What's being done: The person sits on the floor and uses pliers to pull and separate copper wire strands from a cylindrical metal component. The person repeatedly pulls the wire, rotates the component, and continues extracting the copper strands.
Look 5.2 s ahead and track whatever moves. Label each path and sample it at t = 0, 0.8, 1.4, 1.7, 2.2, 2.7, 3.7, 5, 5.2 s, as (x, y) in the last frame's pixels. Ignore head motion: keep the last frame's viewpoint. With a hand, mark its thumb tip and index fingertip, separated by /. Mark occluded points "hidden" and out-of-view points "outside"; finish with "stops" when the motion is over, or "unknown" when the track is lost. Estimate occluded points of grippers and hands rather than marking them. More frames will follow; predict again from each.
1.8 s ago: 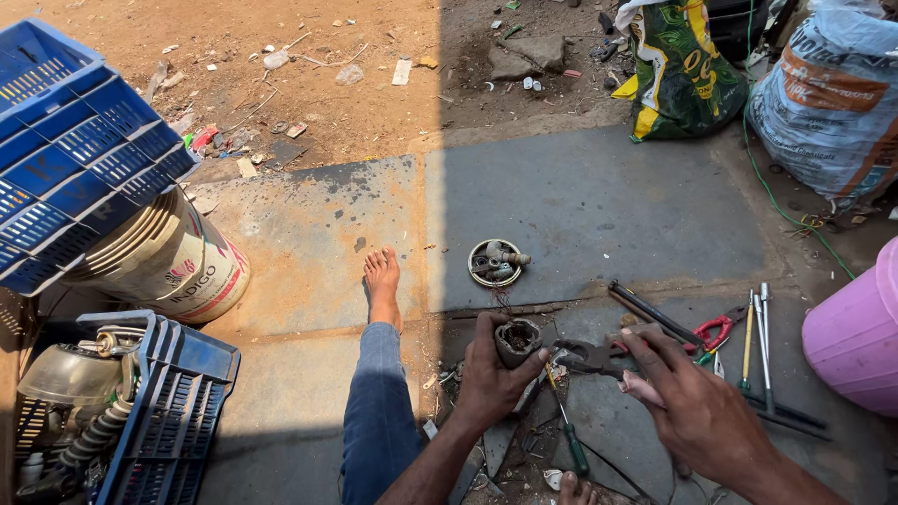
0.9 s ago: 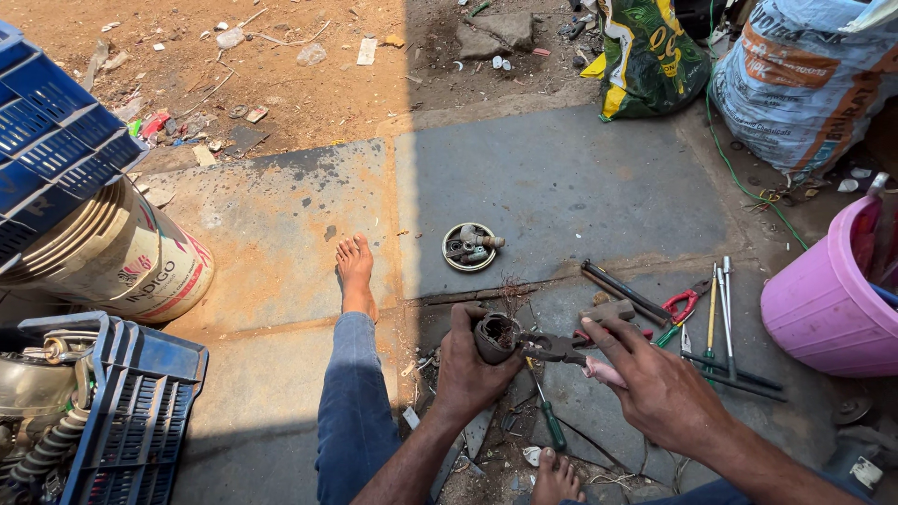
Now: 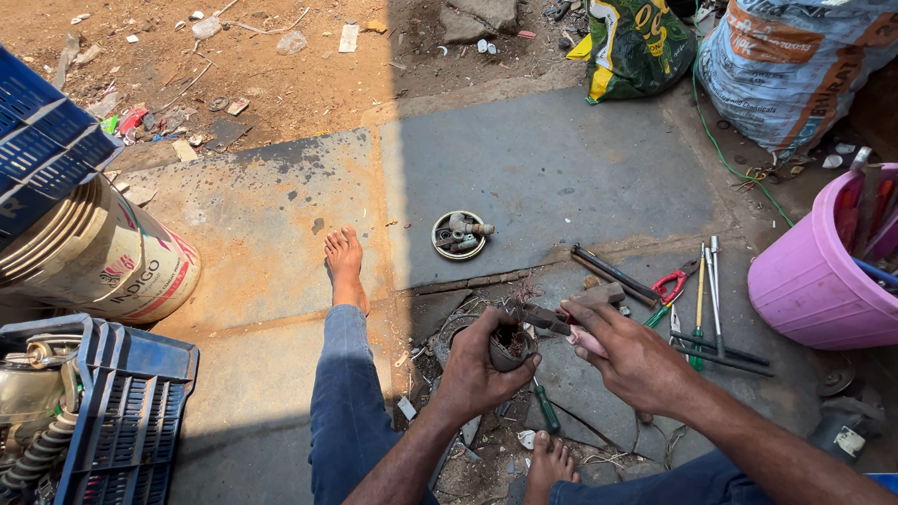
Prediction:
pliers with red and pink handles: (567, 330) (559, 346) (560, 355) (562, 358) (558, 372) (546, 383) (533, 405) (554, 372) (553, 375)
cylindrical metal component with copper windings: (509, 345) (492, 333) (491, 333) (494, 338) (493, 348) (486, 354) (481, 365) (493, 353) (484, 355)
left hand: (534, 360)/(515, 325) (517, 342)/(487, 304) (512, 343)/(481, 305) (516, 348)/(491, 309) (489, 322)/(495, 325) (476, 336)/(490, 328) (479, 339)/(497, 334) (477, 314)/(502, 333) (464, 320)/(483, 328)
right hand: (571, 346)/(558, 298) (570, 365)/(560, 314) (574, 380)/(569, 333) (570, 383)/(567, 353) (563, 410)/(575, 396) (571, 440)/(548, 415) (555, 464)/(537, 440) (565, 413)/(554, 375) (567, 419)/(548, 369)

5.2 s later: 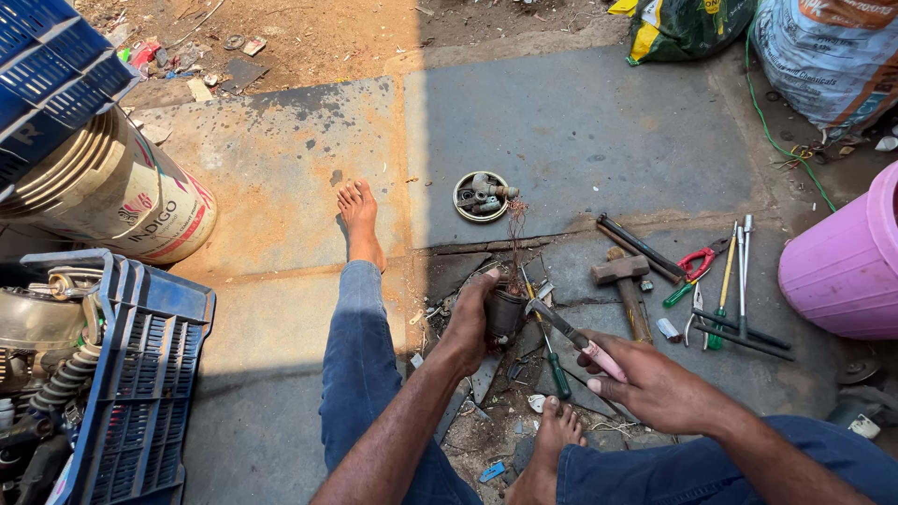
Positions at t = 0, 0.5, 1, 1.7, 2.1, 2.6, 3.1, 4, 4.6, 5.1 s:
pliers with red and pink handles: (577, 338) (592, 322) (580, 337) (599, 329) (607, 341) (612, 344) (610, 349) (596, 356) (573, 343) (577, 339)
cylindrical metal component with copper windings: (505, 313) (499, 304) (503, 312) (521, 308) (524, 313) (529, 311) (527, 313) (525, 307) (516, 291) (514, 284)
left hand: (488, 276)/(505, 287) (469, 270)/(501, 287) (499, 296)/(505, 279) (522, 298)/(525, 284) (536, 317)/(536, 299) (534, 318)/(532, 302) (532, 319)/(531, 303) (536, 319)/(531, 299) (533, 290)/(519, 274) (525, 292)/(506, 249)
right hand: (588, 382)/(571, 332) (588, 346)/(587, 284) (587, 369)/(567, 330) (609, 357)/(593, 312) (620, 377)/(621, 369) (627, 384)/(618, 373) (624, 389)/(614, 382) (604, 394)/(594, 388) (566, 377)/(577, 374) (579, 365)/(579, 323)

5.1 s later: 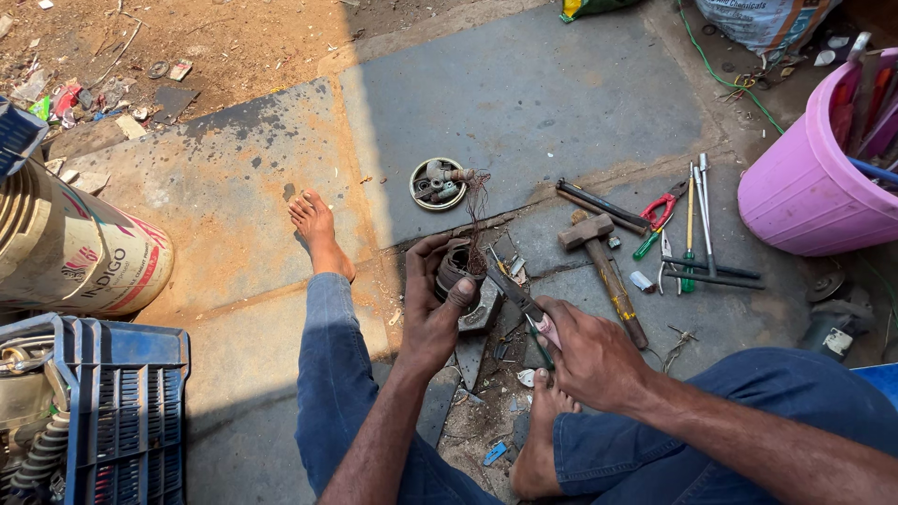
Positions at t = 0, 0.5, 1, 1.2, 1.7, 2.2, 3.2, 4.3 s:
pliers with red and pink handles: (537, 316) (532, 323) (543, 317) (536, 335) (525, 347) (528, 346) (538, 383) (530, 357)
cylindrical metal component with copper windings: (460, 275) (461, 285) (442, 266) (449, 275) (453, 276) (469, 297) (474, 345) (471, 322)
left hand: (471, 281)/(447, 242) (449, 280)/(449, 249) (446, 277)/(431, 240) (472, 287)/(450, 246) (476, 298)/(456, 244) (490, 310)/(468, 268) (487, 360)/(496, 312) (486, 343)/(484, 301)
right hand: (543, 340)/(538, 299) (539, 342)/(533, 305) (555, 358)/(536, 347) (563, 372)/(519, 349) (555, 384)/(505, 356) (561, 380)/(512, 364) (547, 429)/(538, 434) (526, 392)/(534, 401)

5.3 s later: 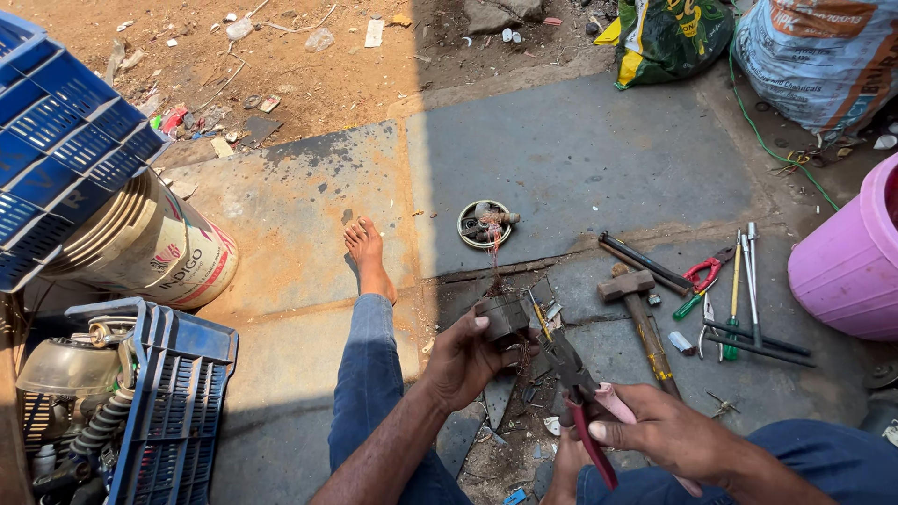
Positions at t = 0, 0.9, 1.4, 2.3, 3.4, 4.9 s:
pliers with red and pink handles: (581, 389) (581, 380) (577, 387) (580, 406) (542, 434) (548, 440)
cylindrical metal component with copper windings: (502, 320) (513, 326) (526, 338) (538, 339) (518, 357) (533, 388)
left hand: (484, 319)/(511, 307) (515, 324)/(515, 324) (533, 338)/(522, 330) (505, 371)/(495, 303) (549, 377)/(540, 340) (552, 420)/(551, 368)
right hand: (592, 428)/(581, 413) (596, 415)/(572, 375) (592, 417)/(563, 377) (596, 441)/(591, 444) (568, 476)/(539, 473) (584, 482)/(538, 487)

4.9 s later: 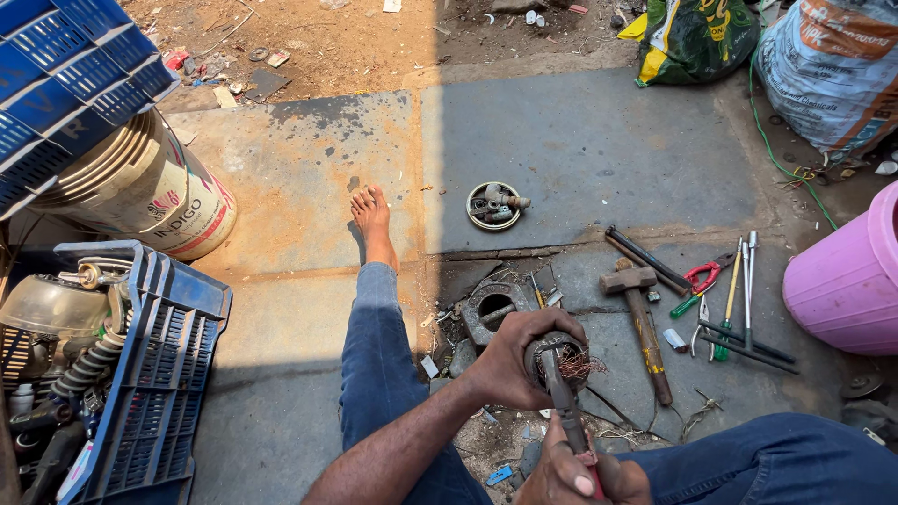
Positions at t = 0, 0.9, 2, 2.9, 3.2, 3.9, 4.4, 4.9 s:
pliers with red and pink handles: (568, 412) (567, 381) (600, 395) (607, 401) (612, 396) (616, 383) (616, 393) (608, 395)
cylindrical metal component with copper windings: (557, 362) (531, 334) (531, 325) (551, 357) (550, 357) (546, 348) (547, 344) (557, 339)
left hand: (573, 394)/(577, 344) (535, 354)/(531, 310) (539, 343)/(545, 303) (573, 383)/(566, 328) (571, 380)/(564, 339) (566, 382)/(558, 320) (569, 374)/(558, 318) (560, 361)/(569, 313)
right hand: (601, 454)/(555, 455) (550, 425)/(558, 411) (605, 444)/(592, 433) (604, 435)/(593, 382) (621, 423)/(615, 353) (633, 420)/(614, 348) (646, 428)/(614, 352) (601, 435)/(591, 410)

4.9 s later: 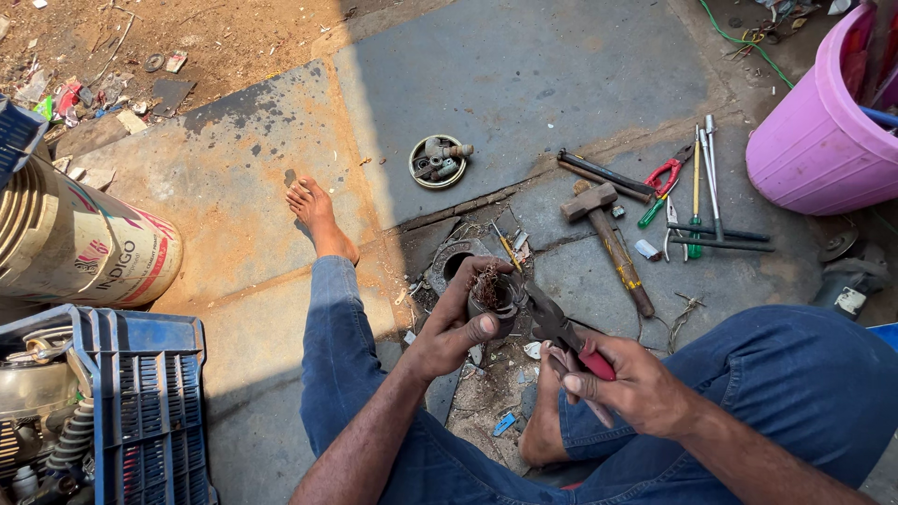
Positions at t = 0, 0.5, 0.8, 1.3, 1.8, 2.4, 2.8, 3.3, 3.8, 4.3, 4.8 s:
pliers with red and pink handles: (565, 338) (579, 347) (578, 349) (571, 378) (563, 407) (565, 408) (569, 410) (569, 422) (580, 406) (601, 377) (595, 375)
cylindrical metal component with copper windings: (494, 302) (479, 292) (486, 295) (498, 299) (502, 332) (510, 334) (510, 333) (513, 333) (510, 338) (506, 325) (515, 332)
left hand: (495, 326)/(505, 269) (495, 315)/(486, 262) (489, 307)/(487, 262) (518, 339)/(495, 266) (509, 355)/(511, 306) (506, 358)/(533, 339) (514, 366)/(536, 347) (510, 357)/(535, 325) (496, 366)/(528, 313) (525, 351)/(514, 297) (537, 352)/(519, 301)
right hand: (563, 381)/(554, 356) (579, 384)/(562, 327) (574, 383)/(555, 311) (607, 429)/(548, 392) (612, 454)/(545, 416) (611, 450)/(547, 429) (609, 443)/(559, 437) (582, 450)/(568, 459) (603, 462)/(569, 420) (601, 413)/(585, 346) (588, 405)/(576, 333)

